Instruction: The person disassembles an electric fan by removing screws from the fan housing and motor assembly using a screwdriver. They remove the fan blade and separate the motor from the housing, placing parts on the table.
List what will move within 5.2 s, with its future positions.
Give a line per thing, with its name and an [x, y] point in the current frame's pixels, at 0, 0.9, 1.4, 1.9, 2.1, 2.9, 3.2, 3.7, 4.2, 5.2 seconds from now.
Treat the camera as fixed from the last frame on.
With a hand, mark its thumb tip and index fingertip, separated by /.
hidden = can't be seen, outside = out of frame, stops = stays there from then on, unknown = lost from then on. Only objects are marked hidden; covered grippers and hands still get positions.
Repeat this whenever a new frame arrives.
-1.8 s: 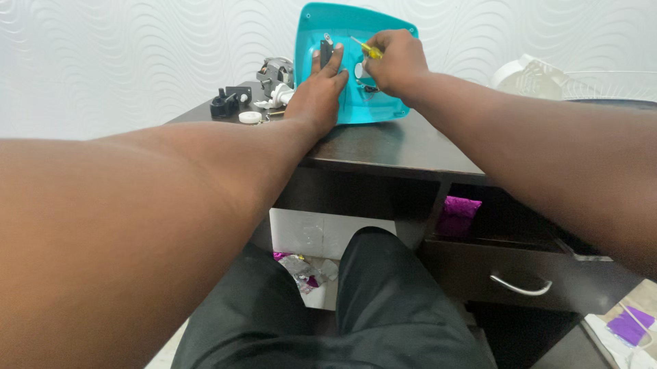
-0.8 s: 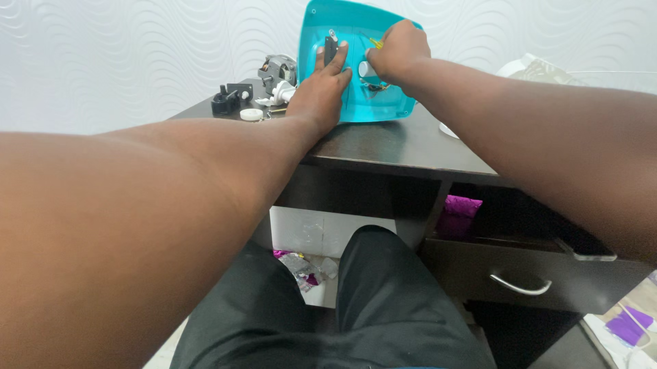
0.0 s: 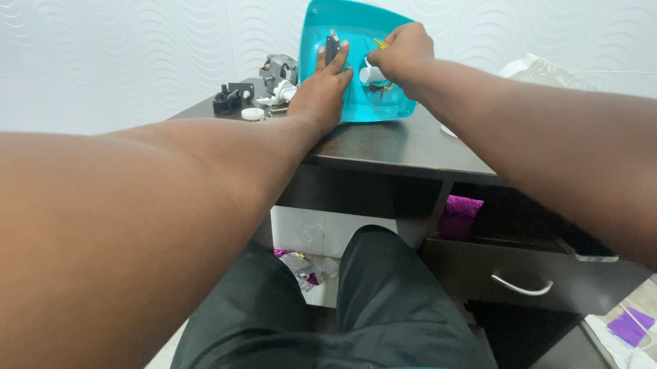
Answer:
teal plastic fan base: [358, 60] [359, 64] [359, 62] [359, 62] [359, 62] [359, 62] [359, 62] [359, 62] [360, 64] [377, 56]
yellow-handled screwdriver: [381, 44] [373, 92] [365, 93] [358, 94] [357, 96] [352, 102] [353, 103] [352, 103] [359, 84] [369, 79]
black switch block with white buttons: [332, 50] [327, 55] [328, 63] [328, 63] [328, 63] [328, 63] [328, 63] [328, 63] [328, 63] [354, 68]
left hand: [331, 91]/[351, 72] [351, 96]/[345, 93] [354, 98]/[353, 94] [348, 107]/[344, 104] [346, 107]/[342, 106] [280, 116]/[282, 112] [259, 114]/[267, 111] [265, 122]/[267, 117] [319, 87]/[292, 68] [348, 102]/[325, 81]
right hand: [371, 60]/[387, 59] [363, 100]/[367, 100] [356, 101]/[360, 103] [356, 105]/[359, 112] [353, 104]/[357, 111] [348, 112]/[354, 117] [348, 112]/[354, 118] [349, 112]/[357, 120] [359, 95]/[357, 95] [369, 88]/[373, 86]

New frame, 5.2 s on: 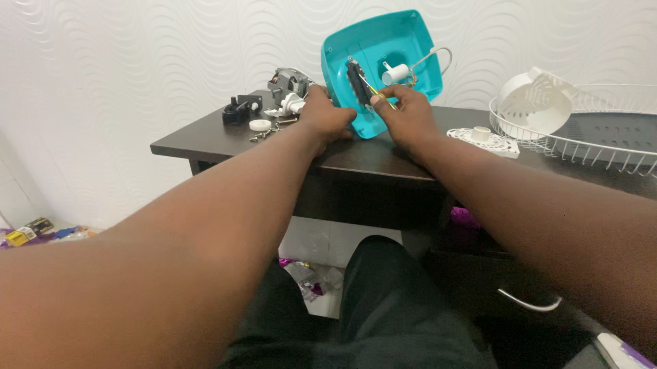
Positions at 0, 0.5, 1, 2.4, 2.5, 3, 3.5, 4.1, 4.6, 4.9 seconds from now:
yellow-handled screwdriver: [375, 91] [375, 91] [374, 91] [374, 91] [374, 92] [374, 91] [374, 90] [375, 91] [378, 85] [377, 67]
left hand: [354, 115]/[331, 94] [351, 102]/[338, 97] [360, 102]/[343, 94] stops
right hand: [375, 100]/[379, 98] [374, 100]/[377, 101] [374, 99]/[370, 102] [373, 99]/[372, 102] [373, 99]/[371, 102] [374, 99]/[372, 103] [373, 99]/[371, 102] [374, 98]/[374, 100] [382, 94]/[384, 98] [383, 74]/[386, 75]

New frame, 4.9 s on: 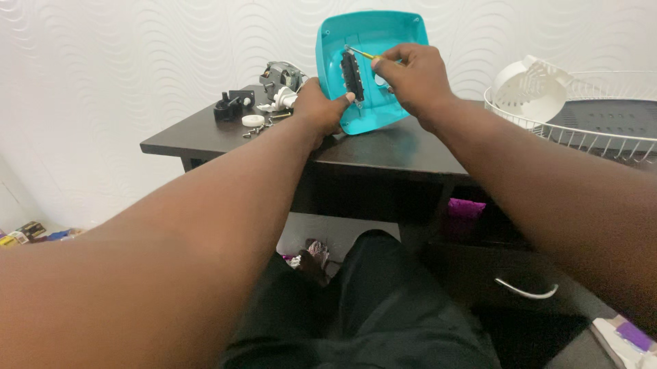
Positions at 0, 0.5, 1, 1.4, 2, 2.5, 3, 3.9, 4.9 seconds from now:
yellow-handled screwdriver: [370, 56] [368, 46] [367, 42] [368, 39] [363, 39] [363, 43] [362, 45] [360, 48] [365, 22]
right hand: [375, 64]/[379, 65] [380, 53]/[385, 53] [377, 42]/[388, 46] [370, 26]/[385, 42] [367, 21]/[384, 36] [371, 29]/[380, 40] [371, 35]/[373, 30] [365, 54]/[370, 32] [353, 43]/[367, 43]

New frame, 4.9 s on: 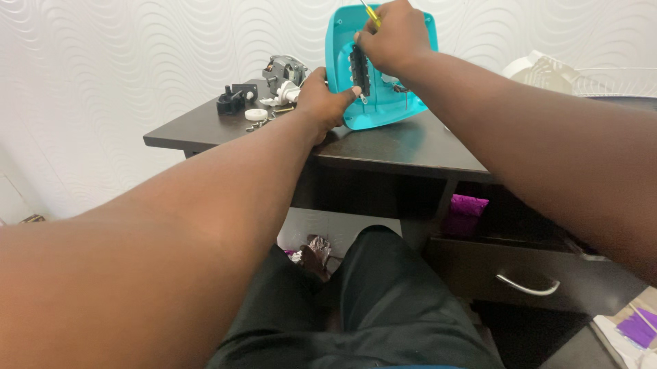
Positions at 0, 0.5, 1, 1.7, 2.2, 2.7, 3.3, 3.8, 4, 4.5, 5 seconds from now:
yellow-handled screwdriver: [373, 15] [368, 20] [367, 17] [368, 18] [366, 19] [371, 19] [370, 19] [386, 65] [390, 77] [386, 84] [381, 85]
black switch block with white buttons: [360, 72] [360, 71] [360, 71] [360, 71] [358, 72] [360, 74] [358, 72] [365, 60] [369, 61] [369, 67] [369, 67]
left hand: [360, 90]/[343, 78] [361, 88]/[344, 77] [360, 90]/[341, 80] [358, 90]/[341, 79] [357, 90]/[340, 80] [358, 91]/[341, 80] [357, 90]/[340, 81] [361, 89]/[335, 79] [366, 93]/[335, 77] [360, 100]/[349, 87] [357, 93]/[353, 92]
right hand: [360, 37]/[373, 38] [361, 34]/[375, 39] [359, 36]/[374, 34] [360, 39]/[375, 38] [358, 42]/[372, 43] [359, 44]/[371, 42] [355, 42]/[367, 41] [367, 82]/[373, 83] [366, 92]/[368, 93] [367, 95]/[368, 98] [362, 95]/[363, 99]

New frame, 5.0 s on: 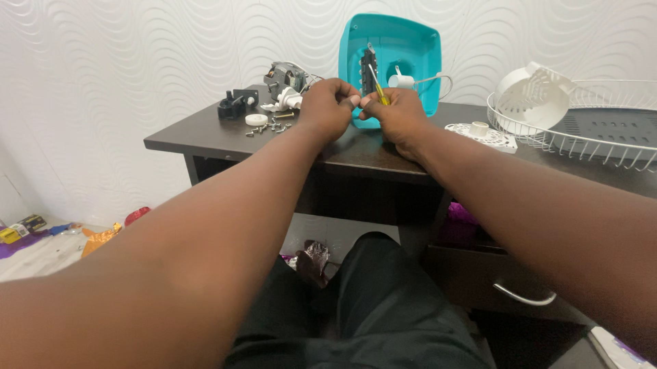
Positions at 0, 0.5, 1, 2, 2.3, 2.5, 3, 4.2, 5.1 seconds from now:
yellow-handled screwdriver: [380, 92] [377, 93] [379, 91] [391, 89] [397, 89] [399, 88] [395, 91] [398, 86] [411, 83]
left hand: [356, 99]/[352, 99] [288, 116]/[285, 117] [281, 116]/[276, 119] [283, 114]/[279, 108] [331, 89]/[316, 71] [358, 92]/[325, 70] [350, 108]/[351, 76] [346, 115]/[360, 79] [340, 113]/[353, 75]
right hand: [361, 101]/[362, 106] [361, 107]/[362, 109] [361, 106]/[364, 107] [373, 103]/[376, 103] [374, 103]/[378, 102] [374, 101]/[380, 97] [370, 103]/[379, 91] [367, 102]/[378, 89] [384, 93]/[388, 88]

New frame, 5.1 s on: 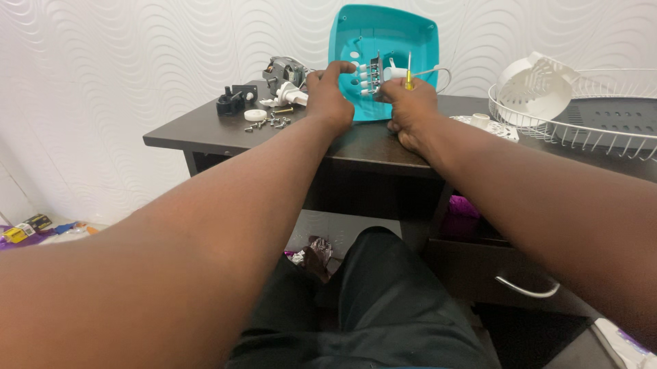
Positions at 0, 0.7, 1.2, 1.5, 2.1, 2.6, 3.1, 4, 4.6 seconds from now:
yellow-handled screwdriver: [409, 77] [411, 72] [417, 67] [416, 76] [425, 101] [423, 102] [427, 74] [424, 99] [423, 81]
black switch block with white buttons: [373, 77] [383, 76] [392, 81] [387, 83] [399, 85] [398, 88] [390, 88] stops
left hand: [338, 108]/[351, 69] [383, 96]/[372, 66] [393, 99]/[389, 68] [380, 88]/[363, 69] [384, 69]/[376, 87] [387, 78]/[381, 83] stops
right hand: [381, 87]/[386, 82] [392, 86]/[389, 87] [397, 68]/[390, 80] [391, 74]/[391, 82] [409, 65]/[412, 81] [408, 74]/[407, 81] [403, 73]/[408, 85] [411, 70]/[408, 86] [399, 72]/[402, 82]

